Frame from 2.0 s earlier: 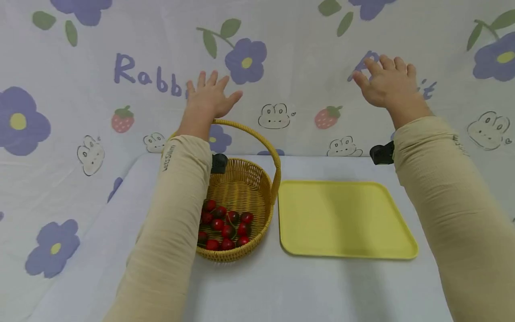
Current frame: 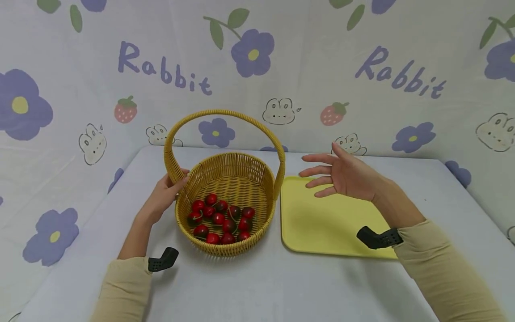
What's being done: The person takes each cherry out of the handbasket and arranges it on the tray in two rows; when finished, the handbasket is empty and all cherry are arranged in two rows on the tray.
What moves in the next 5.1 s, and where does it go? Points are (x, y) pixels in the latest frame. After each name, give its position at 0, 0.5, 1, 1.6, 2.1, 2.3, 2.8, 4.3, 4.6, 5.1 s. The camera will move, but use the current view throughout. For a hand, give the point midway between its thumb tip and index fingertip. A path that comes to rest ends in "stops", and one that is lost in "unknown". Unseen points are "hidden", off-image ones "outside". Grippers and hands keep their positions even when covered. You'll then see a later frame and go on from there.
red cherry: (222, 206) (222, 206) (222, 206) (222, 206) (222, 206) (222, 206) (221, 206) (224, 206) (237, 202) (275, 185)
right hand: (316, 154) (271, 177) (237, 176) (230, 182) (226, 187) (224, 192) (225, 201) (229, 191) (241, 188) (278, 182)

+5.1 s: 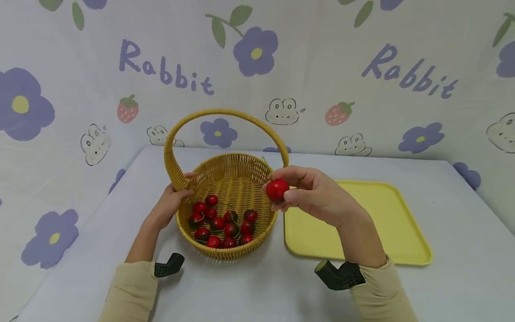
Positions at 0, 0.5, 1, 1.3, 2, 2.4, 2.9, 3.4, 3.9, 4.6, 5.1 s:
red cherry: (277, 190) (299, 167) (304, 167) (301, 180) (299, 194) stops
right hand: (280, 186) (300, 166) (303, 164) (301, 177) (299, 189) (300, 188) (301, 186) (303, 186) (306, 186) (321, 158) (327, 145)

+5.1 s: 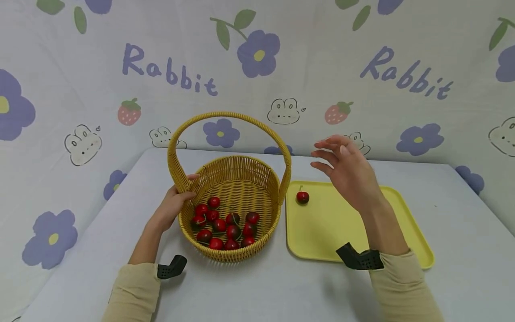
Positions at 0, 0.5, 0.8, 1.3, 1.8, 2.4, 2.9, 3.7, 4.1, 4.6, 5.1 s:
red cherry: (253, 218) (253, 218) (253, 218) (253, 218) (253, 213) hidden hidden (260, 202) (281, 201) (299, 190) (309, 182)
right hand: (327, 148) (271, 181) (248, 190) (239, 192) (248, 205) (249, 205) (246, 199) (260, 199) (279, 197) (300, 185) (309, 176)

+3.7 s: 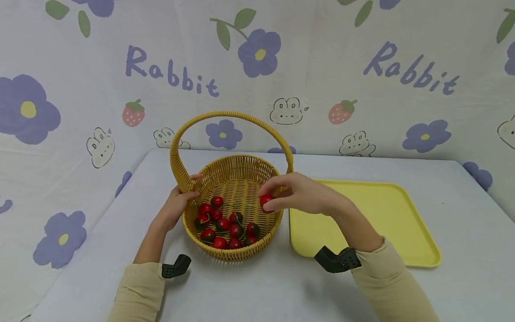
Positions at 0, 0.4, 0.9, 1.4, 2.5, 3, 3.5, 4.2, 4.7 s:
red cherry: (266, 202) (289, 200) (306, 189) (315, 180) (319, 195) stops
right hand: (266, 199) (286, 196) (306, 184) (314, 175) (317, 189) (317, 189) (318, 187) (327, 179) (324, 176)

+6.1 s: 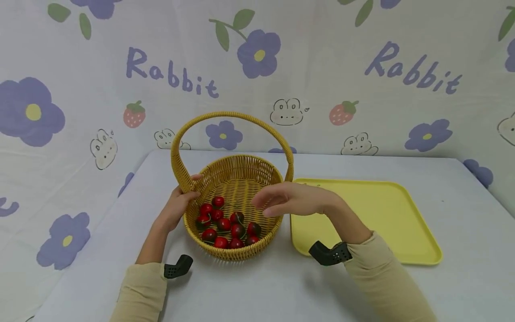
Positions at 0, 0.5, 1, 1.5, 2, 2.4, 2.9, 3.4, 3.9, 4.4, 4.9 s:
red cherry: (253, 229) (253, 229) (253, 229) (254, 228) (246, 215) (254, 211) (286, 200) (306, 188) (322, 179) (331, 183) (334, 192)
right hand: (263, 207) (251, 209) (254, 216) (256, 221) (248, 211) (257, 207) (287, 198) (306, 187) (320, 176) (329, 179) (332, 186)

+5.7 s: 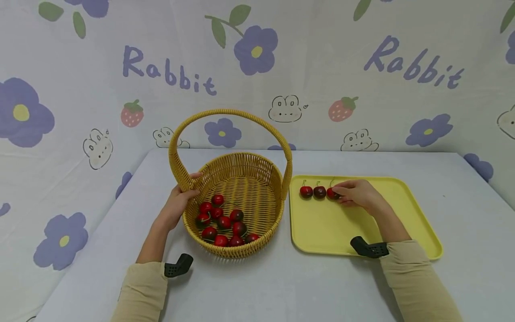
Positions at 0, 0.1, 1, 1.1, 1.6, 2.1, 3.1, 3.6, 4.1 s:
right hand: (331, 186) (331, 186) (330, 187) (331, 186) (338, 175) (330, 176) (272, 204) (254, 214) (250, 223)

